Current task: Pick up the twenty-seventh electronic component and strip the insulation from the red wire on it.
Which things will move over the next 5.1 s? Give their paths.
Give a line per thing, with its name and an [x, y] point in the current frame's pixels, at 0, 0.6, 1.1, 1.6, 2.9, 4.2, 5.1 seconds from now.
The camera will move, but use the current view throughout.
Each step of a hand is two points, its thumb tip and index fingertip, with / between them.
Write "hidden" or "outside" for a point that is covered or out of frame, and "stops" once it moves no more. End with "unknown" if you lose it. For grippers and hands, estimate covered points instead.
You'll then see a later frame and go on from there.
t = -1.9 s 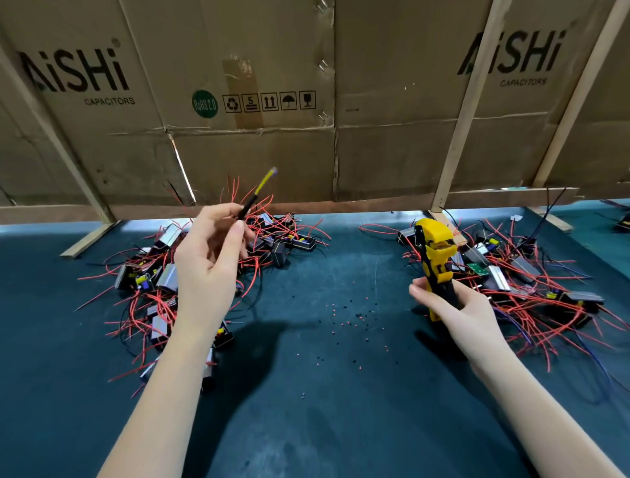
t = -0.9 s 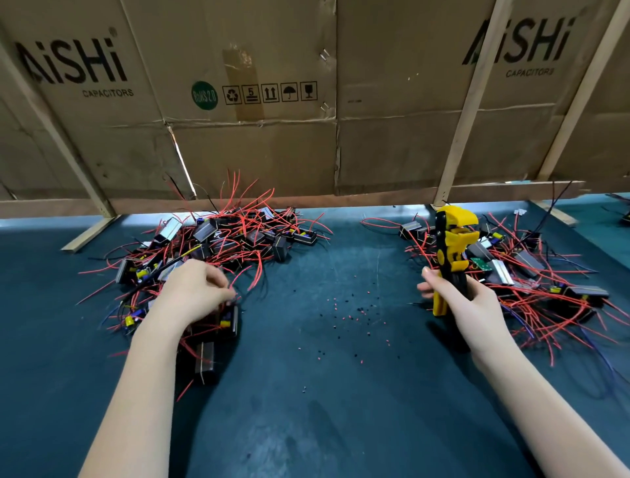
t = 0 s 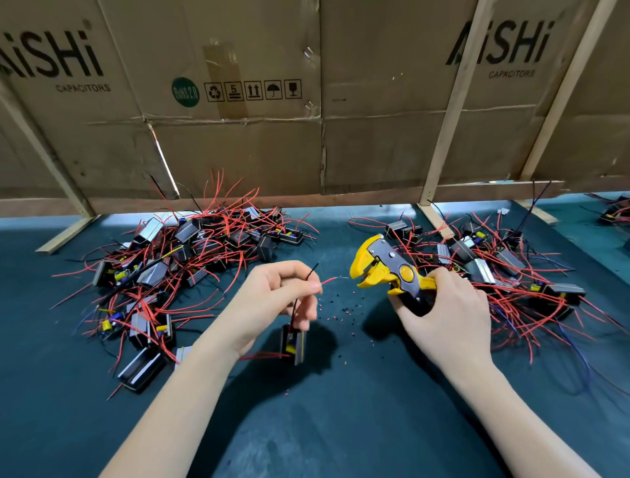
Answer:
yellow and black wire stripper: [394, 272] [389, 275] [383, 277] [383, 278] [385, 283] [385, 282] [375, 288]
black and silver component with red wires: [292, 344] [313, 353] [320, 360] [318, 360] [298, 371] [277, 357] [283, 362]
left hand: [319, 287]/[318, 294] [332, 300]/[339, 304] [336, 294]/[337, 304] [335, 304]/[338, 310] [328, 314]/[327, 321] [294, 297]/[313, 288] [323, 309]/[325, 314]
right hand: [392, 294]/[428, 295] [393, 303]/[430, 292] [388, 306]/[425, 292] [391, 301]/[429, 300] [383, 305]/[423, 318] [383, 303]/[422, 301] [380, 314]/[418, 299]

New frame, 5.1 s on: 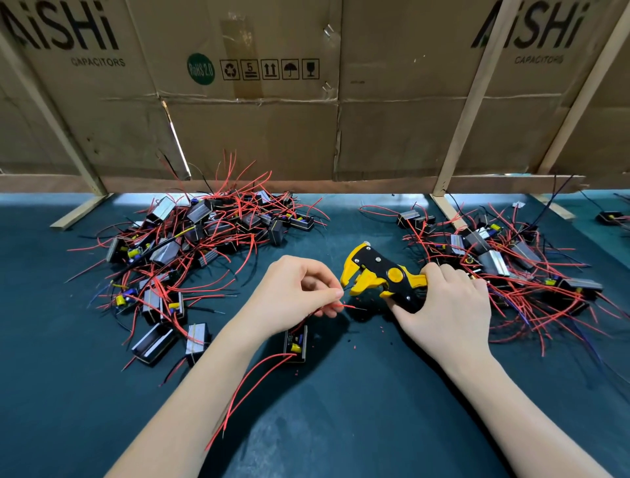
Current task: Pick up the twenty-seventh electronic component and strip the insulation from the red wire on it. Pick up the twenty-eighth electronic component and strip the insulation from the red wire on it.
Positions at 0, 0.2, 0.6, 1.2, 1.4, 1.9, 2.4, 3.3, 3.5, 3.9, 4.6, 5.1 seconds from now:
yellow and black wire stripper: [386, 275] [385, 275] [384, 275] [383, 279] [381, 282] [391, 275] [389, 277] [379, 287] [380, 287] [420, 243] [453, 240] [452, 239]
black and silver component with red wires: [295, 342] [296, 345] [312, 360] [312, 363] [311, 364] [285, 356] [261, 338] [361, 223] hidden hidden hidden hidden
black and silver component with red wires: [276, 233] [276, 233] [276, 233] [276, 233] [276, 233] [276, 233] [276, 233] [276, 233] [276, 233] [276, 233] [279, 235] [293, 255]
left hand: [335, 293]/[336, 298] [335, 293]/[335, 298] [338, 294]/[338, 299] [338, 296]/[338, 301] [336, 299]/[335, 304] [321, 287]/[319, 294] [326, 286]/[319, 296] [343, 180]/[364, 205] [437, 226]/[418, 160] [251, 234]/[257, 223] [287, 257]/[280, 218] [297, 260]/[293, 264]
right hand: [390, 301]/[429, 288] [390, 301]/[427, 289] [392, 300]/[425, 294] [389, 308]/[424, 307] [388, 310]/[425, 312] [392, 299]/[428, 294] [392, 303]/[427, 289] [375, 309]/[406, 298] [375, 310]/[407, 299] [403, 261]/[411, 266] [439, 248]/[420, 261] [440, 248]/[419, 261]

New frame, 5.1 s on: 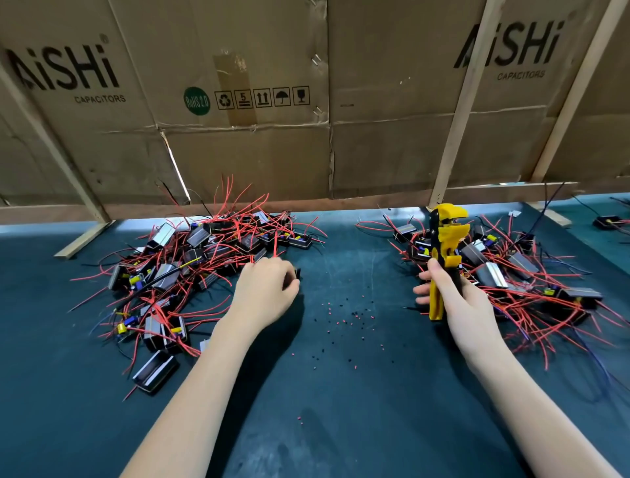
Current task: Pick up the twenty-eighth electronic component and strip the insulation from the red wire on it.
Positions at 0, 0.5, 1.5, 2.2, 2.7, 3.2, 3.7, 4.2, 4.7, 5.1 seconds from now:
yellow and black wire stripper: [446, 254] [443, 256] [440, 256] [447, 255] [402, 273] [382, 284] [381, 284] [384, 287] [382, 292] [378, 295]
black and silver component with red wires: [291, 275] [286, 281] [285, 296] [288, 307] [290, 302] [329, 332] [333, 335] [334, 335] [331, 333] [325, 338]
left hand: [295, 280]/[292, 284] [275, 287]/[285, 264] [288, 294]/[276, 302] [291, 294]/[296, 283] [303, 280]/[304, 292] [334, 301]/[334, 311] [339, 305]/[336, 315] [343, 304]/[343, 316] [342, 306]/[343, 318] [340, 315]/[339, 327]
right hand: [434, 264]/[416, 277] [428, 270]/[416, 281] [429, 270]/[415, 280] [429, 269]/[418, 278] [388, 302]/[410, 303] [391, 318]/[426, 295] [395, 314]/[430, 298] [404, 314]/[433, 304] [401, 318]/[428, 315] [391, 320]/[426, 325]

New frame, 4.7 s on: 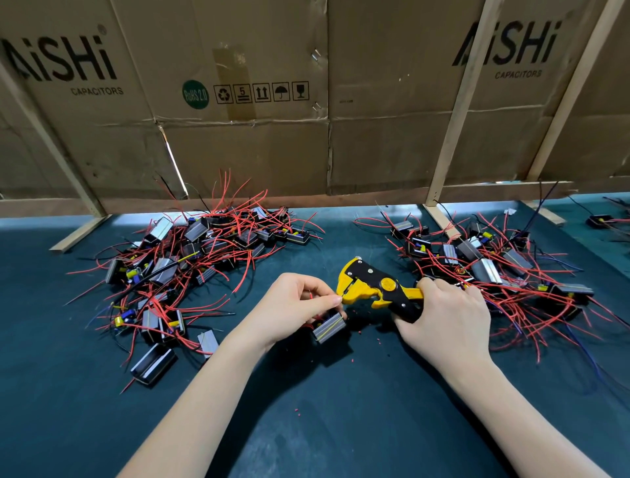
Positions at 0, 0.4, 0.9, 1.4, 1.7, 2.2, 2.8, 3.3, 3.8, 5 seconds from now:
yellow and black wire stripper: [379, 287] [375, 291] [393, 280] [384, 284] [385, 283] [386, 284] [385, 286] [377, 290] [372, 293] [371, 293]
black and silver component with red wires: [329, 327] [323, 331] [312, 331] [313, 332] [313, 332] [312, 324] [296, 343] [322, 337] [324, 337] [317, 346]
left hand: [339, 300]/[340, 312] [338, 309]/[337, 321] [319, 331]/[314, 310] [310, 317]/[309, 314] [320, 310]/[318, 300] [330, 299]/[327, 305] [301, 326]/[295, 324] [331, 316]/[327, 320] [334, 313]/[329, 321] [327, 325]/[322, 333]

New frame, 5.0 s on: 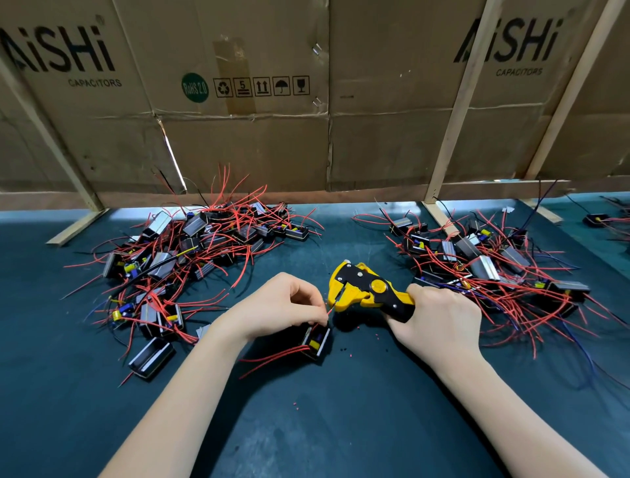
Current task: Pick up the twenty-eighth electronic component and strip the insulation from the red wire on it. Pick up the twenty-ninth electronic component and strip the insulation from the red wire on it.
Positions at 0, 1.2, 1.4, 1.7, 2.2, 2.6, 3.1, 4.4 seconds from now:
yellow and black wire stripper: [370, 289] [375, 290] [381, 285] [417, 256] [434, 254] [440, 253] stops
black and silver component with red wires: [316, 341] [408, 253] [396, 269] stops
black and silver component with red wires: [190, 246] [190, 246] [190, 246] [190, 246] [190, 246] [190, 247] [196, 259] [274, 302]
left hand: [326, 319]/[322, 327] [314, 260]/[332, 244] [239, 241]/[251, 230] [180, 244]/[189, 233] [161, 255]/[171, 247] [189, 251]/[180, 229] [210, 264]/[193, 253] [260, 300]/[283, 292]
right hand: [390, 316]/[419, 317] [383, 313]/[414, 294] [384, 305]/[417, 293] [395, 277]/[413, 289] [407, 275]/[402, 285] [410, 271]/[402, 282] stops

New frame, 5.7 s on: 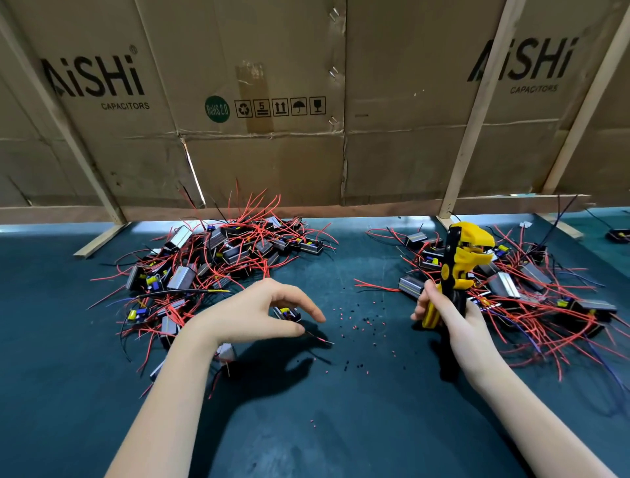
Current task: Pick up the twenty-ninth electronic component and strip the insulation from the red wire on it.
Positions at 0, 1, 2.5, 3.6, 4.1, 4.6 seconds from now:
yellow and black wire stripper: [460, 270] [406, 288] [398, 297] stops
black and silver component with red wires: [287, 315] [303, 349] [316, 351] stops
left hand: [304, 329]/[320, 322] [337, 313]/[344, 318] [350, 315]/[348, 320] [356, 313]/[355, 318] [354, 311]/[351, 317] [353, 313]/[350, 319]
right hand: [429, 288]/[419, 299] [410, 317]/[438, 302] [410, 328]/[442, 324] [411, 329]/[444, 321] [406, 329]/[441, 321] [401, 334]/[437, 332]

